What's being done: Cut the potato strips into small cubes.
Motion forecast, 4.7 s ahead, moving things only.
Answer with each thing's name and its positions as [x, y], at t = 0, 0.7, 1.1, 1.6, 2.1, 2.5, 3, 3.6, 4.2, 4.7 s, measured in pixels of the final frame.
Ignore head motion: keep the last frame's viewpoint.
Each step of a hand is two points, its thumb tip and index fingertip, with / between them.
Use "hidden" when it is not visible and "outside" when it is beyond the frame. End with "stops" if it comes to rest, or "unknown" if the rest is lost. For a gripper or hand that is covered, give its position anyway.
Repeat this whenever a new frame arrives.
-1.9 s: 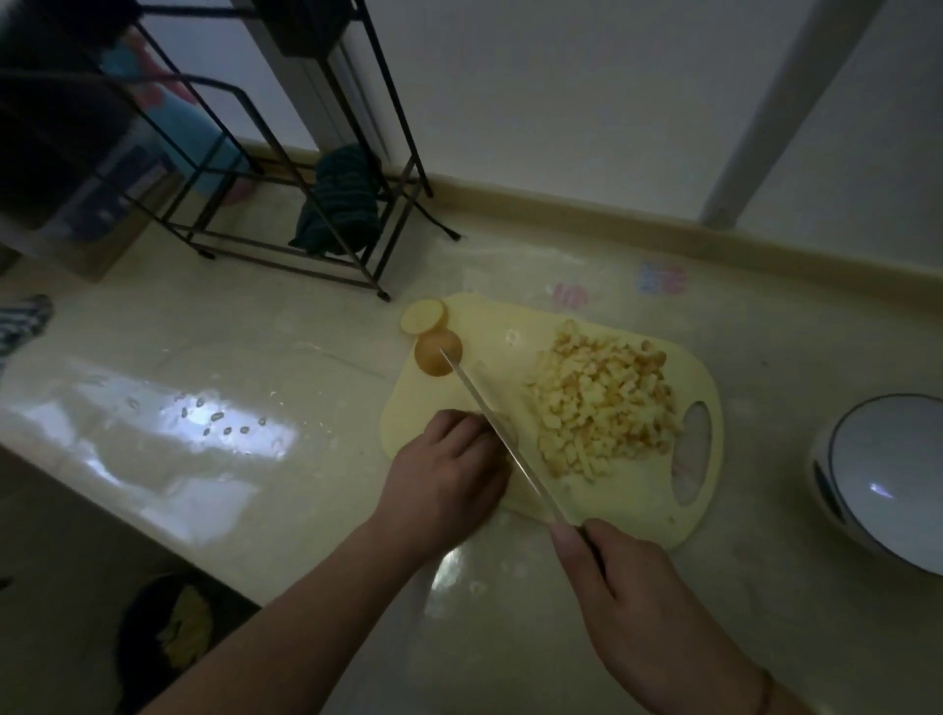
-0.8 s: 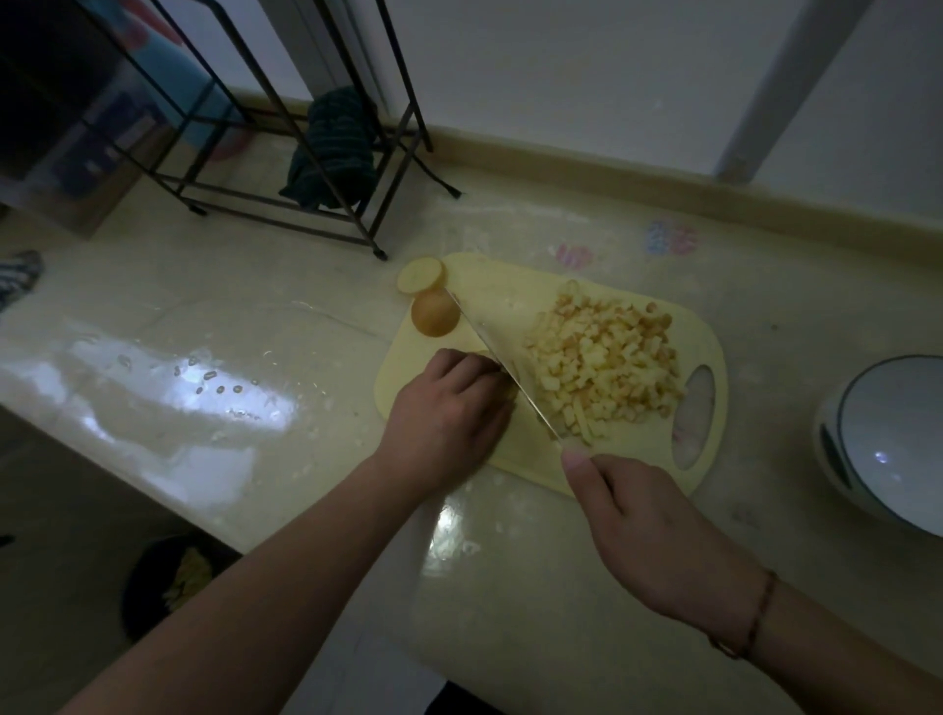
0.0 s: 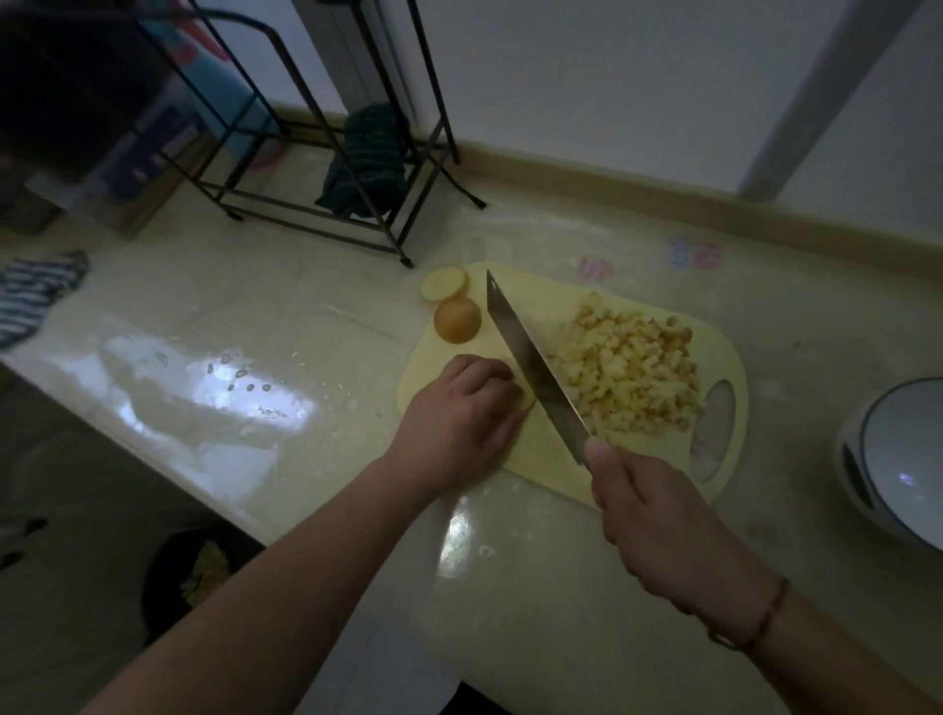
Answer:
steel cleaver with dark handle: [548, 389] [536, 399] [553, 391] [536, 406] [529, 393] [542, 402] [534, 421] [552, 412] [530, 430] [515, 410]
right hand: [590, 437]/[606, 506] [586, 459]/[605, 526] [605, 427]/[623, 500] [595, 470]/[616, 533] [580, 445]/[598, 513] [596, 458]/[615, 528] [597, 498]/[624, 559] [615, 456]/[628, 530] [590, 501]/[620, 566] [574, 466]/[592, 528]

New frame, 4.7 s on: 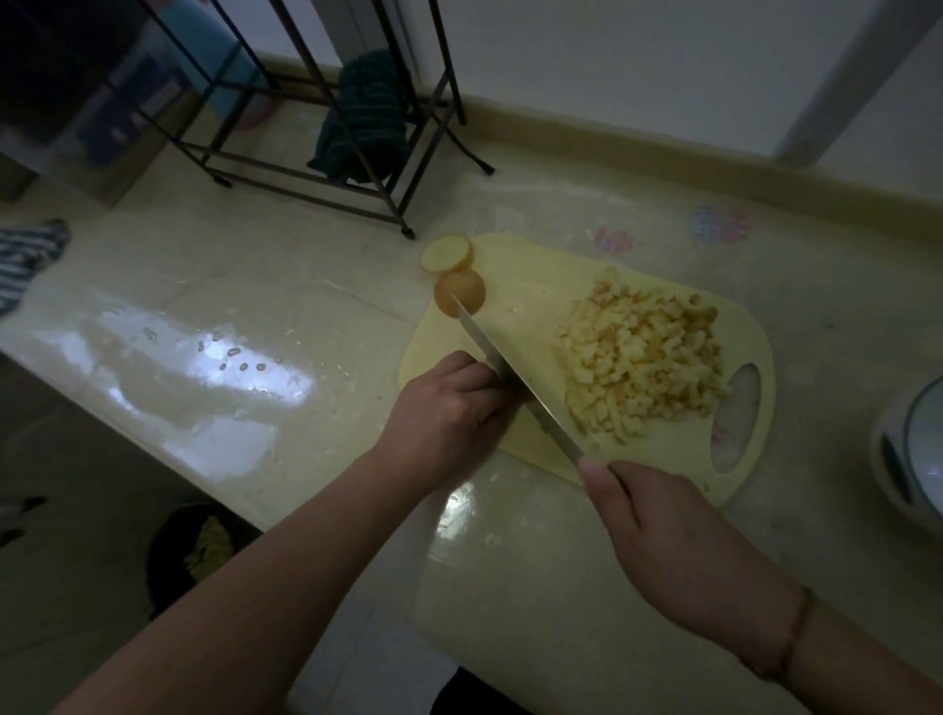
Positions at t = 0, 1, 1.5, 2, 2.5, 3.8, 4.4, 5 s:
steel cleaver with dark handle: [528, 397] [528, 422] [529, 396] [546, 453] [551, 465] [603, 460] [540, 408] [557, 389]
bunch of potato strips: hidden hidden hidden [491, 399] [502, 408] [503, 386] [508, 375] [502, 377]
left hand: [512, 394]/[515, 392] [497, 395]/[501, 392] [502, 393]/[499, 392] [490, 394]/[467, 375] [500, 418]/[498, 389] [506, 419]/[494, 353] [521, 402]/[493, 347] [525, 336]/[528, 358]
right hand: [592, 458]/[608, 522] [605, 490]/[614, 553] [592, 434]/[620, 506] [554, 501]/[589, 512] [553, 512]/[586, 505] [659, 562]/[673, 651] [571, 469]/[583, 542] [602, 455]/[604, 532]

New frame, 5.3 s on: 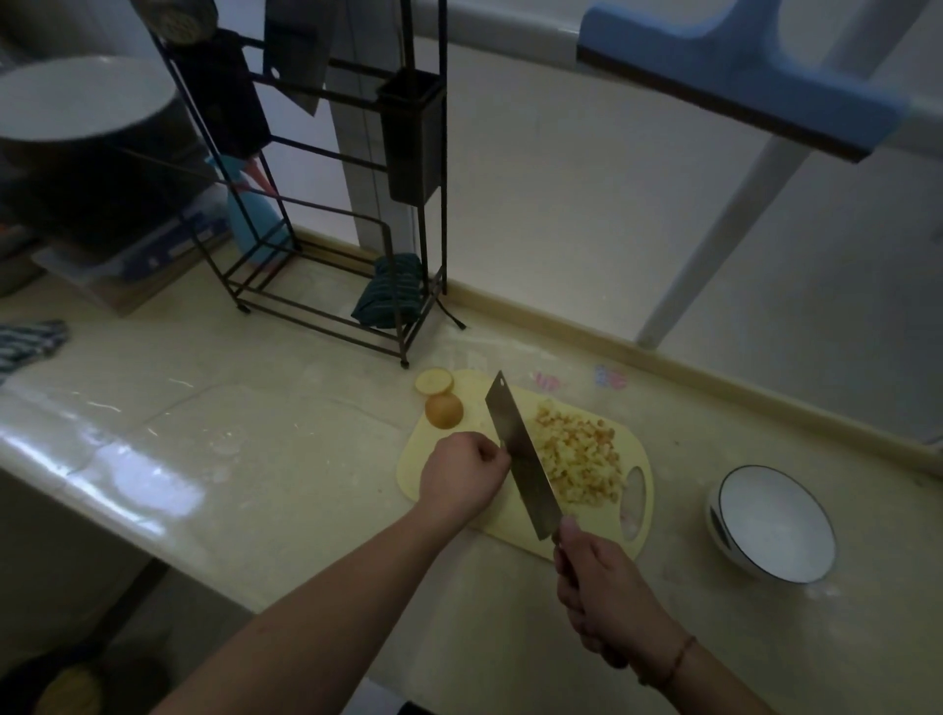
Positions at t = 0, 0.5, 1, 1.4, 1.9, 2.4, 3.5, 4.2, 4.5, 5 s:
bunch of potato strips: [478, 473] [475, 474] [479, 479] [483, 471] [493, 464] [499, 471] [505, 491] [505, 483] [503, 478] [499, 478]
left hand: [502, 447]/[500, 462] [466, 429]/[454, 427] [489, 457]/[475, 419] [493, 499]/[474, 435] [503, 489]/[483, 435] [503, 488]/[487, 438] [500, 484]/[502, 469] [498, 483]/[507, 464] [495, 486]/[496, 471] [493, 485]/[491, 470]
right hand: [559, 514]/[565, 568] [564, 517]/[569, 572] [566, 515]/[565, 566] [560, 520]/[562, 572] [555, 524]/[558, 577] [552, 538]/[552, 586] [539, 521]/[550, 570] [548, 521]/[549, 573] [575, 517]/[564, 572] [560, 528]/[557, 582]

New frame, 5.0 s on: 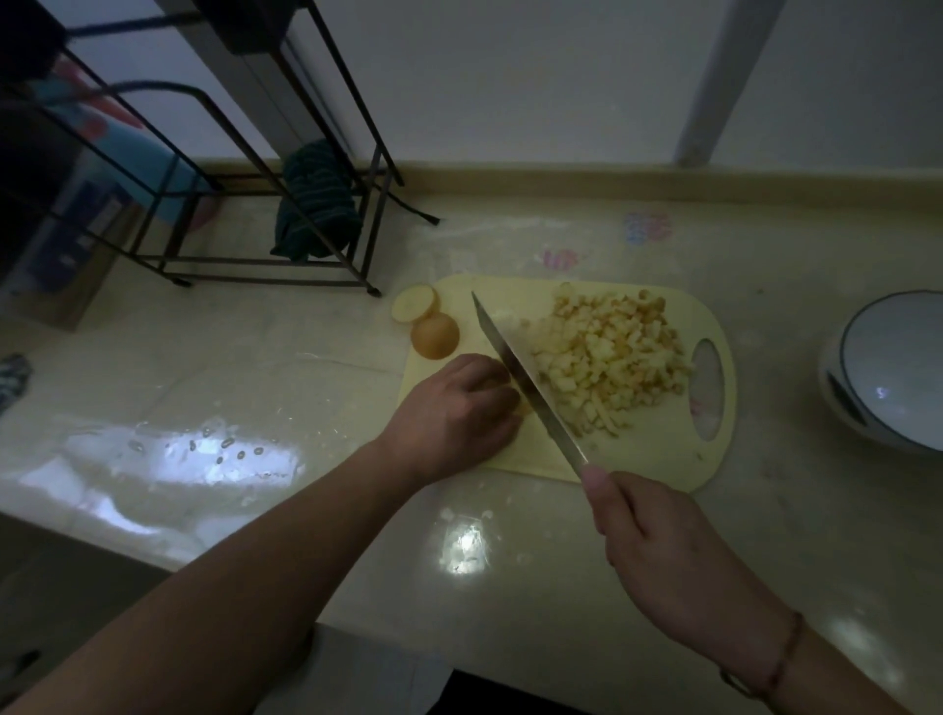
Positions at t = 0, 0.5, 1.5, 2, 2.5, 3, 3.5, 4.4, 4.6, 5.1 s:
steel cleaver with dark handle: [541, 402] [538, 414] [526, 399] [537, 426] [519, 397] [544, 389] [512, 410] [518, 394] [562, 388] [542, 404]
bunch of potato strips: [522, 401] [522, 404] [514, 401] [517, 407] [511, 401] [511, 401] [505, 404] stops
left hand: [514, 413]/[509, 394] [514, 413]/[513, 391] [510, 414]/[504, 398] [506, 410]/[504, 392] [506, 409]/[502, 399] [505, 412]/[497, 399] [498, 409]/[495, 398] [498, 415]/[495, 402] [499, 421]/[493, 404] [502, 413]/[484, 403]
right hand: [597, 473]/[612, 533] [596, 498]/[607, 548] [579, 467]/[603, 530] [589, 493]/[595, 545] [572, 469]/[583, 521] [592, 438]/[610, 512] [568, 476]/[594, 543] [567, 450]/[590, 519] [612, 435]/[626, 509] [598, 475]/[612, 526]

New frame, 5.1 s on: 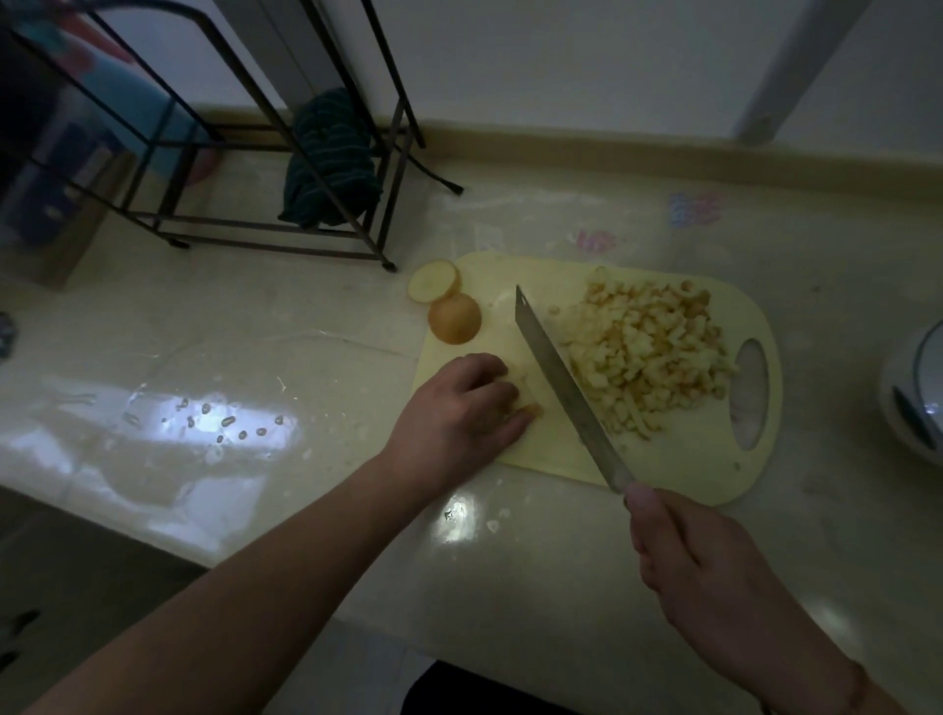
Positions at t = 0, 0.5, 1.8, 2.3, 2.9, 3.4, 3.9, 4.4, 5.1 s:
steel cleaver with dark handle: [578, 405] [575, 402] [557, 420] [553, 410] [581, 404] [553, 423] [546, 417] [556, 415] [550, 422]
left hand: [526, 408]/[505, 395] [509, 410]/[493, 364] [522, 401]/[521, 392] [521, 398]/[519, 396] [522, 401]/[517, 395] [511, 393]/[510, 387] [507, 394]/[512, 387] [513, 391]/[516, 384] [491, 387]/[488, 379]
right hand: [643, 493]/[646, 541] [636, 484]/[649, 540] [628, 509]/[634, 568] [610, 495]/[624, 553] [644, 472]/[643, 535] [625, 513]/[642, 570] [602, 497]/[611, 554] [604, 476]/[628, 551] [615, 506]/[625, 555]

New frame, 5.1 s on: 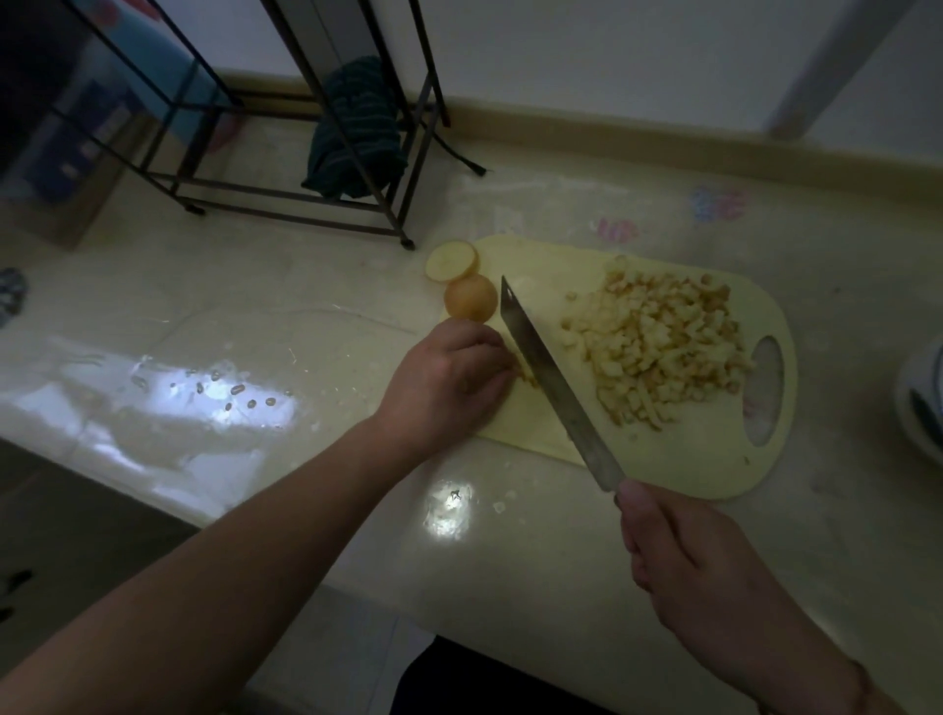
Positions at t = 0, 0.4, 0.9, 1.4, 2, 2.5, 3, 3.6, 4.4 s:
steel cleaver with dark handle: [567, 404] [559, 402] [554, 401] [582, 402] [626, 395] [680, 449] [712, 438] [728, 435] [695, 434]
left hand: [506, 369]/[502, 362] [516, 370]/[516, 364] [514, 373]/[515, 368] [518, 377]/[500, 361] [526, 368]/[537, 356] [600, 419]/[587, 400] [638, 370]/[544, 355] [656, 360]/[574, 347] [694, 342]/[611, 335]
right hand: [632, 488]/[634, 539] [625, 487]/[639, 548] [613, 490]/[610, 538] [648, 469]/[655, 537] [684, 468]/[699, 540] [711, 525]/[735, 499] [813, 561]/[745, 457] [836, 545]/[757, 442] [740, 508]/[799, 511]

